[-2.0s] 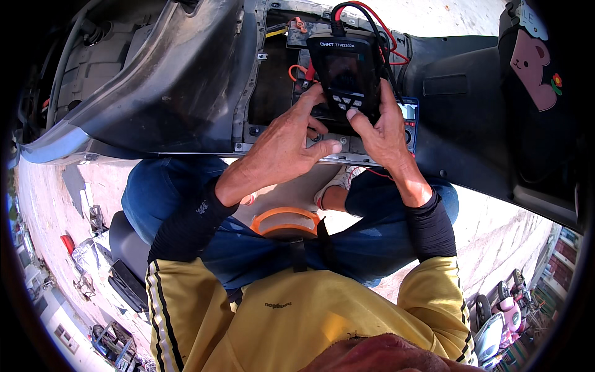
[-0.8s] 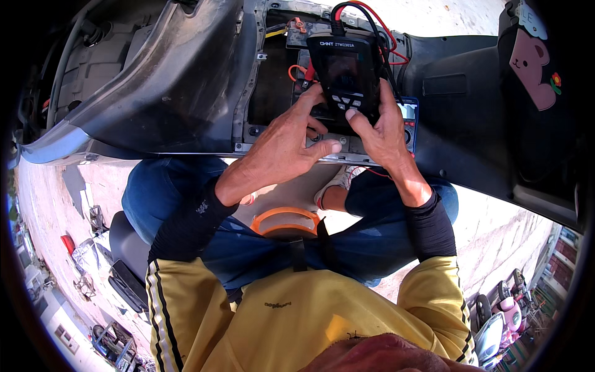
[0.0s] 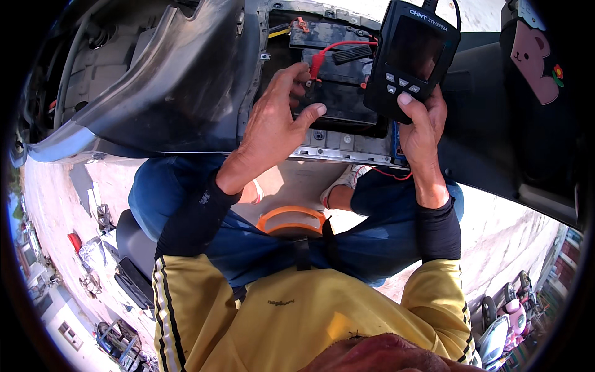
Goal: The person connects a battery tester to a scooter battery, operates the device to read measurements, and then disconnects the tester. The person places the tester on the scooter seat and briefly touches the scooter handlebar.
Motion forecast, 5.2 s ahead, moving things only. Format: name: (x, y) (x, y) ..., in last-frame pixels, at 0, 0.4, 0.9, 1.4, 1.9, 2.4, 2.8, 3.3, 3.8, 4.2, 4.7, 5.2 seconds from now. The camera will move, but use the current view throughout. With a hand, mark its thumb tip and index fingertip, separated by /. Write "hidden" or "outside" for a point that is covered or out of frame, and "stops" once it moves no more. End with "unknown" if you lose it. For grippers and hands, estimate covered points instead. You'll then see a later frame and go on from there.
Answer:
black handheld battery tester with clamp leads: (411, 61) (448, 60) (451, 59) (444, 61) (444, 59) (447, 58) (447, 59) (447, 55) (445, 67) (478, 137) (429, 236) (503, 163)
left hand: (319, 109)/(306, 65) (313, 89)/(292, 52) (333, 61)/(315, 42) (340, 47)/(330, 46) (334, 41)/(327, 43) (324, 30)/(318, 31) (374, 74)/(361, 59) (378, 58)/(373, 58) (337, 153)/(349, 139) (333, 197)/(352, 168) (348, 215)/(362, 187) (332, 206)/(332, 189)
right hand: (402, 96)/(403, 64) (446, 85)/(438, 60) (452, 76)/(443, 56) (451, 74)/(442, 54) (446, 75)/(438, 55) (450, 76)/(441, 55) (454, 77)/(442, 55) (451, 76)/(439, 54) (470, 86)/(427, 60) (510, 156)/(454, 122) (459, 277)/(414, 209) (505, 205)/(473, 123)

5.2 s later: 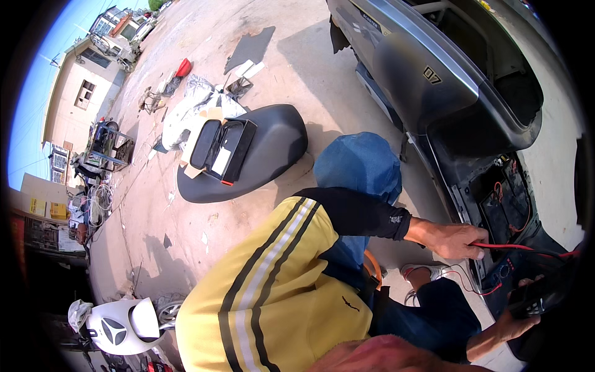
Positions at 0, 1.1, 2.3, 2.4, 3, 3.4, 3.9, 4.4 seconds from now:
black handheld battery tester with clamp leads: (544, 294) (441, 248) (457, 251) (454, 252) (463, 263) (502, 276) (405, 285) (462, 274)
left hand: (479, 256)/(475, 252) (458, 225)/(467, 221) (476, 188)/(481, 188) (477, 191)/(483, 190) (463, 203)/(457, 177) (416, 264)/(413, 253) (438, 271)/(441, 257) (403, 248)/(401, 241)
right hand: (536, 313)/(542, 271) (437, 255)/(446, 243) (446, 265)/(452, 231) (441, 266)/(449, 232) (453, 275)/(467, 240) (502, 277)/(510, 262) (395, 312)/(419, 274) (444, 284)/(474, 261)

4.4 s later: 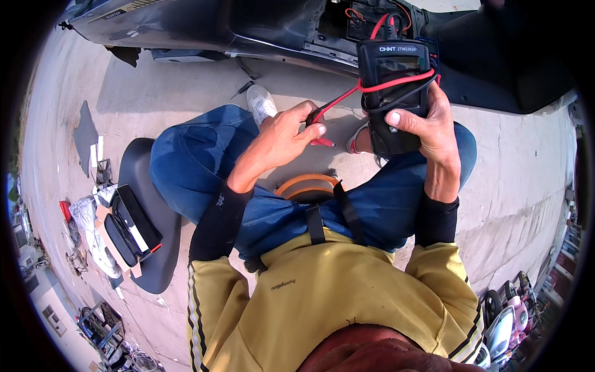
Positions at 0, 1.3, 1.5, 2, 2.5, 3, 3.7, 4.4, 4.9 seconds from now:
black handheld battery tester with clamp leads: (395, 95) (328, 104) (336, 86) (325, 65) (244, 71) (103, 182) (133, 212) stops
left hand: (320, 131)/(312, 127) (344, 174)/(350, 142) (341, 169)/(342, 141) (309, 171)/(269, 135) (257, 143)/(160, 102) (116, 205)/(93, 198) (137, 224)/(124, 224) (136, 213)/(108, 212) (136, 208)/(112, 205)
right hand: (387, 119)/(395, 76) (355, 105)/(335, 92) (357, 104)/(338, 81) (334, 79)/(330, 49) (283, 87)/(234, 66) (150, 147)/(155, 120) (225, 91)/(211, 89) (222, 101)/(210, 93) (222, 102)/(208, 94)

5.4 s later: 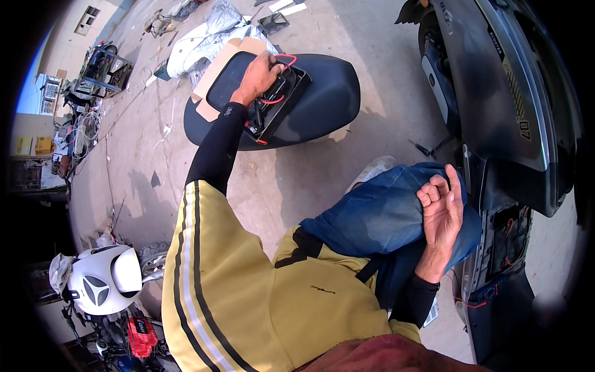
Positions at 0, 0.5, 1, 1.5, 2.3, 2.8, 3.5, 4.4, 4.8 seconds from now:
black cardboard box with flip lid: (262, 94) (262, 94) (262, 94) (262, 94) (262, 94) (261, 93) (274, 101) (280, 84) (280, 84)
left hand: (280, 66)/(270, 63) (256, 76)/(271, 63) (266, 72)/(261, 70) (286, 71)/(276, 64) (278, 68)/(274, 58) (212, 83)/(202, 94) (252, 134)/(258, 117) (290, 103)/(273, 76) (356, 122)/(366, 97)

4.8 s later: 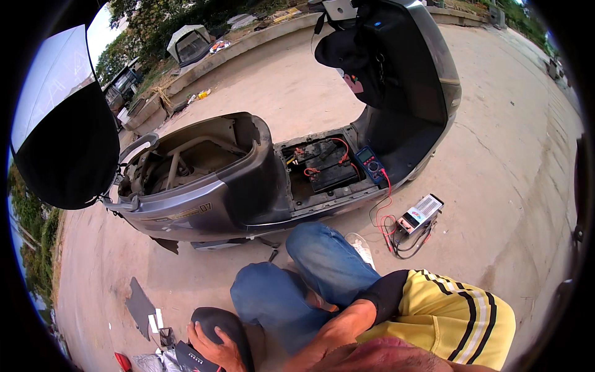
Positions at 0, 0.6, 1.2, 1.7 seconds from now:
left hand: (214, 331)/(194, 324) (295, 222)/(300, 206) (321, 211)/(322, 206) (326, 213)/(324, 209)
right hand: outside (323, 294)/(315, 283) (387, 60)/(382, 52) (383, 51)/(386, 47)

